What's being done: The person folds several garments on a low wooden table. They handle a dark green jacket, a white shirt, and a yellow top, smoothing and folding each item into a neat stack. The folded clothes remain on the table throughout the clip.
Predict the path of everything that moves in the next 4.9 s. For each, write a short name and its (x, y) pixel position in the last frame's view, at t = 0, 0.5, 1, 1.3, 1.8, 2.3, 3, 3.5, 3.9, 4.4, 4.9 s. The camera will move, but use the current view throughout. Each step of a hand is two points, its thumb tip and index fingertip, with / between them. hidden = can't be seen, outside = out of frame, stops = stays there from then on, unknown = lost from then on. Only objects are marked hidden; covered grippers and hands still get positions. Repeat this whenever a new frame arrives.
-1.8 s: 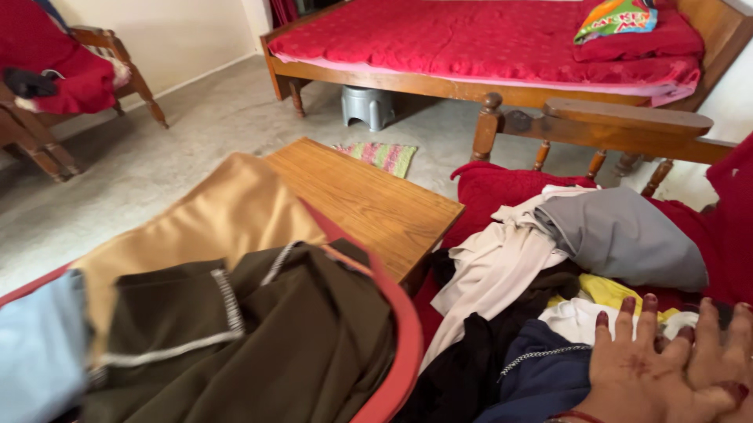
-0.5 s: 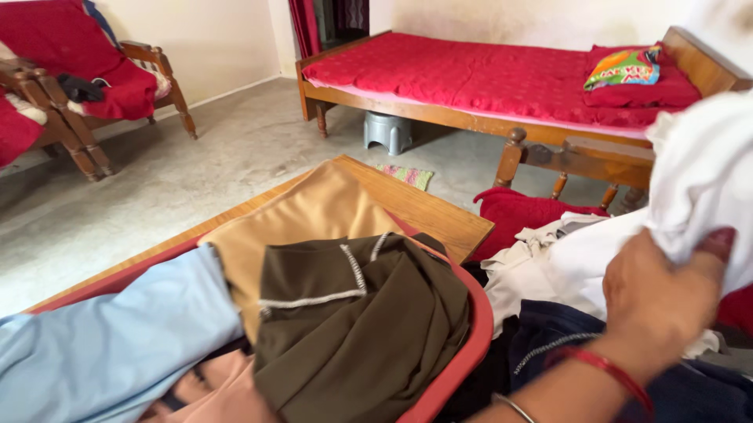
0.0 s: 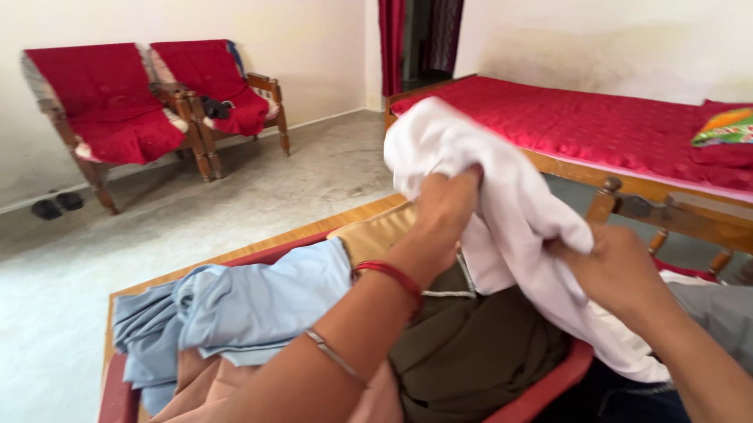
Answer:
white garment: (512, 211) (359, 288) (356, 264) (360, 285) (357, 269) (358, 281) (373, 250) (352, 261) (398, 242) (380, 249) (389, 239)
left hand: (476, 156)/(478, 177) (326, 243)/(314, 227) (269, 264)/(249, 226) (358, 295)/(334, 251) (278, 232)/(275, 241) (326, 306)/(332, 266) (305, 300)/(312, 260) (299, 265)/(310, 245) (281, 270)/(289, 261) (304, 254)/(306, 231) (225, 231)/(247, 248)
right hand: (556, 249)/(554, 243) (363, 254)/(349, 232) (410, 255)/(398, 231) (401, 270)/(387, 253) (422, 255)/(410, 227) (388, 270)/(381, 242) (460, 228)/(461, 190) (379, 278)/(377, 247) (431, 250)/(419, 228) (438, 218)/(427, 206) (482, 211)/(477, 203)

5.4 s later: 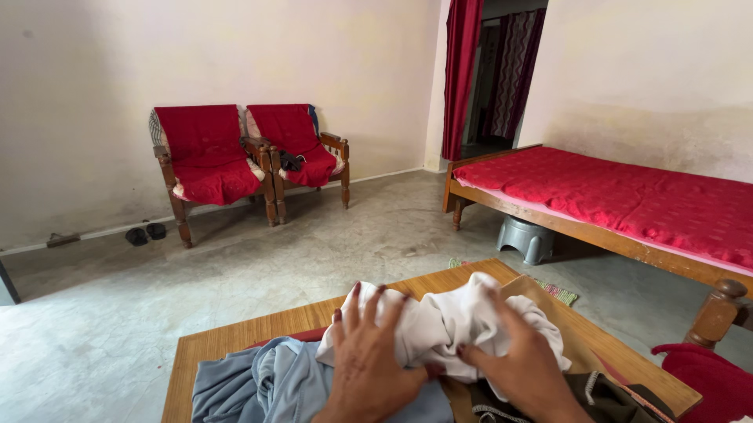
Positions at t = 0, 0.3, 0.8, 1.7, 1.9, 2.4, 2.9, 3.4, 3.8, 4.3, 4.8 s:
white garment: (447, 327) (472, 310) (463, 345) (452, 355) (469, 353) (451, 336) (461, 361) (421, 326) (404, 356) (458, 367) (462, 377)
left hand: (423, 361)/(401, 296) (380, 317)/(374, 297) (413, 358)/(417, 330) (434, 365)/(418, 305) (421, 382)/(426, 326) (401, 316)/(388, 311) (424, 348)/(424, 293) (316, 286)/(323, 281) (365, 298)/(373, 293) outside (377, 333)/(375, 324)
right hand: (469, 348)/(490, 289) (532, 304)/(534, 274) (528, 315)/(526, 279) (498, 335)/(493, 317) (545, 311)/(545, 286) (530, 316)/(526, 281) (530, 328)/(502, 287) (557, 313)/(573, 279) (460, 362)/(460, 330) (547, 324)/(536, 288) (539, 319)/(534, 298)

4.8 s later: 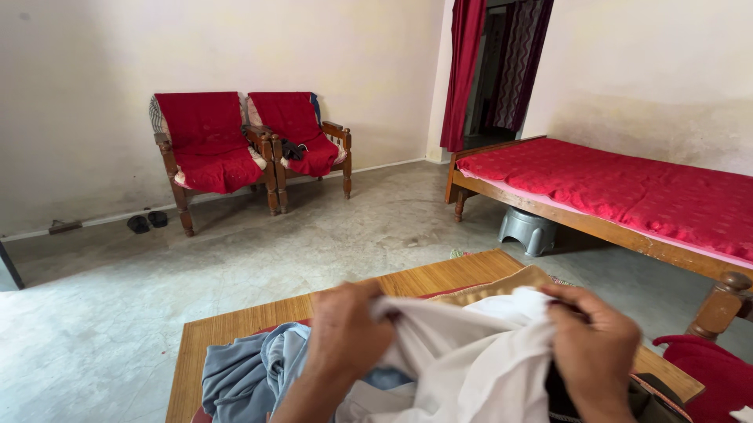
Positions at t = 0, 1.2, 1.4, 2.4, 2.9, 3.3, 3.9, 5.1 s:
white garment: (471, 364) (447, 362) (471, 326) (425, 332) (423, 353) (455, 362) (452, 335) (411, 353)
left hand: (385, 320)/(383, 311) (426, 309)/(428, 295) (431, 272)/(428, 268) (373, 271)/(384, 238) (368, 410)/(376, 365) (261, 334)/(252, 323) (294, 294)/(313, 255) (364, 406)/(369, 375)
right hand: (548, 307)/(543, 287) (470, 350)/(462, 322) (500, 269)/(507, 250) (532, 367)/(503, 351) (482, 328)/(488, 309) (594, 291)/(594, 277) (598, 260)/(598, 228) (541, 422)/(512, 364)

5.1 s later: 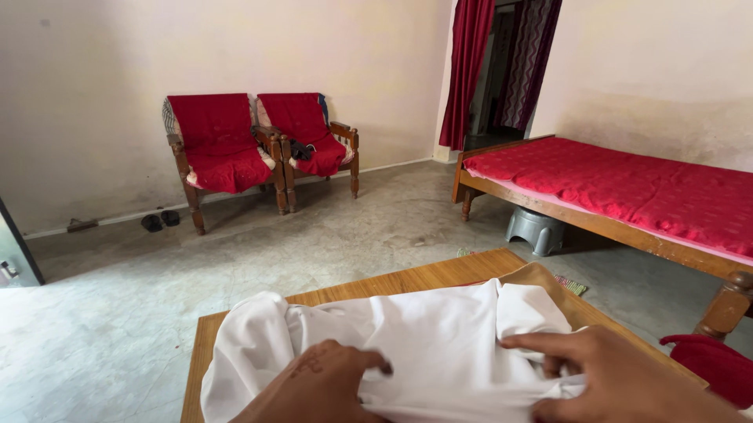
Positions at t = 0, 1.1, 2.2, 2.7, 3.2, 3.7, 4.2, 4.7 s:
white garment: (418, 347) (419, 370) (439, 358) (456, 347) (474, 342) (463, 350) (420, 327) (446, 325)
left hand: (372, 397)/(377, 367) (477, 315)/(450, 268) (436, 315)/(444, 307) (449, 311)/(446, 288) (463, 368)/(455, 294) (455, 325)/(423, 320) (398, 274)/(408, 292) (440, 250)/(455, 258)
right hand: (545, 416)/(518, 360) (538, 252)/(540, 242) (524, 320)/(517, 274) (538, 305)/(554, 275) (574, 298)/(585, 275) (560, 295)/(585, 264) (446, 394)/(433, 354) (476, 330)/(504, 269)

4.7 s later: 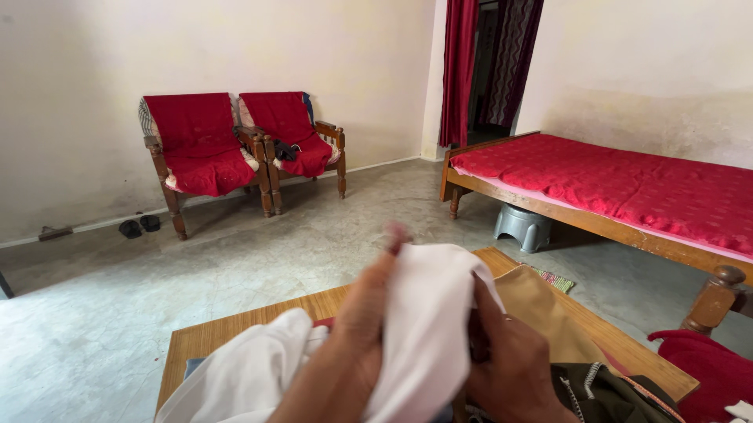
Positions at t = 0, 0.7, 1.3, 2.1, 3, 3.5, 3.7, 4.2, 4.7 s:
white garment: (418, 335) (416, 355) (429, 239) (489, 125) (422, 348) (422, 355) (416, 356) (362, 371) (356, 366)
left hand: (410, 256)/(426, 263) (430, 280)/(416, 262) (405, 137)/(398, 111) (440, 65)/(451, 39) (402, 303)/(369, 254) (409, 340)/(384, 303) (399, 321)/(382, 291) (314, 369)/(312, 348) (352, 370)/(335, 329)
right hand: (449, 338)/(476, 274) (472, 313)/(457, 317) (530, 140)/(514, 135) (571, 86)/(558, 70) (445, 332)/(457, 274) (429, 343)/(458, 296) (426, 322)/(435, 302) (362, 323)/(367, 291) (358, 353)/(355, 316)

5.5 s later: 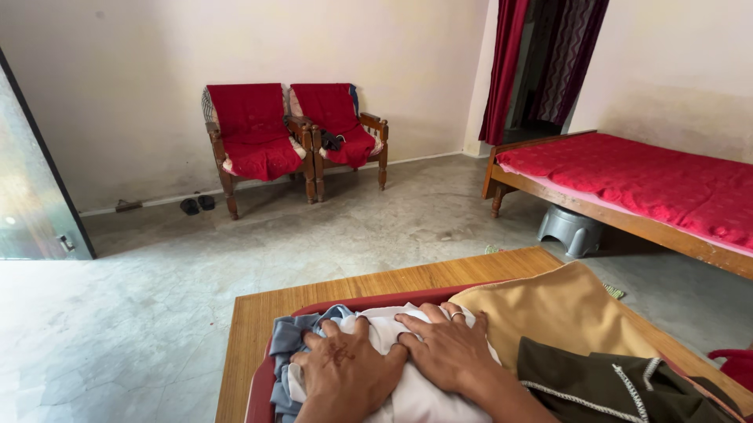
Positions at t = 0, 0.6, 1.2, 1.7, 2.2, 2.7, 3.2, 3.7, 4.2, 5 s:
white garment: (398, 364) (409, 360) (407, 365) (365, 336) stops
yellow top: hidden hidden hidden hidden outside outside outside outside outside (688, 353)
left hand: (401, 346)/(358, 329) (410, 316)/(376, 280) (416, 342)/(392, 310) (470, 333)/(450, 289) (748, 403)/(718, 342) outside outside outside outside (604, 259)/(566, 304)
right hand: (407, 338)/(403, 317) (425, 314)/(432, 280) (426, 325)/(435, 295) (475, 319)/(478, 274) (752, 390)/(750, 341) outside outside outside outside (725, 283)/(726, 243)

